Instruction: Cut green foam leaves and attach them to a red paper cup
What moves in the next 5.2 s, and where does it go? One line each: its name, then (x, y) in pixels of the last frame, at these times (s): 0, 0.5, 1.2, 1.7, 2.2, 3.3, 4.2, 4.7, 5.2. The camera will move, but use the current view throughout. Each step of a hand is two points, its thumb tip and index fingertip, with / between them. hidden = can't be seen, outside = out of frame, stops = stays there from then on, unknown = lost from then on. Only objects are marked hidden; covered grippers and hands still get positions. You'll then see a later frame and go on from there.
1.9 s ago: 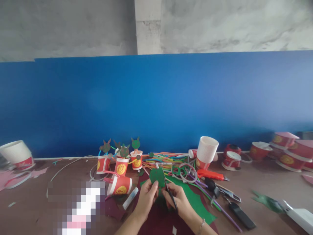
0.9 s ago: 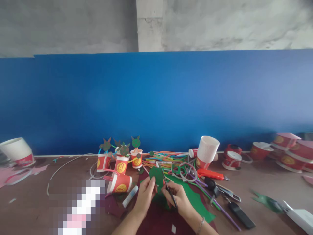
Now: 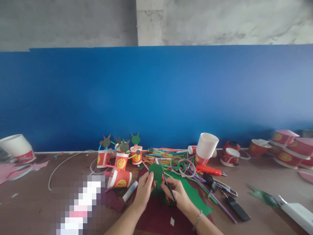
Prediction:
left hand: (154, 172)/(153, 182) (154, 173)/(154, 182) (153, 172)/(153, 180) (153, 171)/(149, 180) (152, 171)/(149, 180) (150, 170)/(150, 179) (154, 172)/(154, 174) (153, 172)/(151, 177) (155, 172)/(159, 183)

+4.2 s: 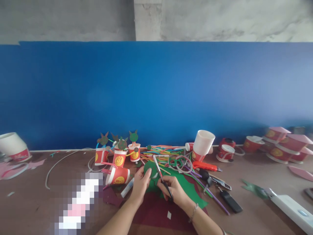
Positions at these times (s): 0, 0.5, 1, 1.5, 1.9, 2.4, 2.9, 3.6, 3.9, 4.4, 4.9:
left hand: (152, 168)/(152, 170) (151, 169)/(149, 174) (153, 169)/(157, 180) (154, 170)/(157, 182) (155, 170)/(157, 182) (154, 169)/(155, 182) (153, 169)/(154, 182) (155, 171)/(152, 186) (153, 170)/(151, 184) (151, 169)/(149, 183) (148, 167)/(147, 181)

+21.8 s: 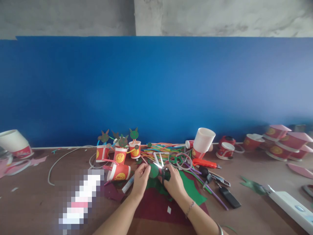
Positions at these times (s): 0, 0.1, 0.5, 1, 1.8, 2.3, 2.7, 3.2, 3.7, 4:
black-handled scissors: (164, 171) (164, 171) (174, 166) (170, 169) (167, 169) (167, 169) (167, 168) stops
small green foam piece: (154, 171) (154, 172) (152, 171) (151, 172) (150, 173) (145, 169) hidden hidden hidden hidden
left hand: (150, 166)/(149, 173) (150, 167)/(149, 172) (151, 174)/(153, 176) (147, 174)/(152, 170) (151, 173)/(153, 168) (143, 167)/(145, 163) (146, 174)/(152, 168) (163, 193)/(168, 183) (155, 187)/(163, 180) (147, 181)/(155, 171)
right hand: (164, 177)/(164, 169) (166, 179)/(162, 171) (172, 169)/(174, 162) (167, 169)/(171, 162) (163, 171)/(170, 170) (164, 171)/(170, 171) (166, 172)/(169, 170) (167, 171)/(168, 168) (168, 171)/(168, 168) (171, 173)/(168, 167)

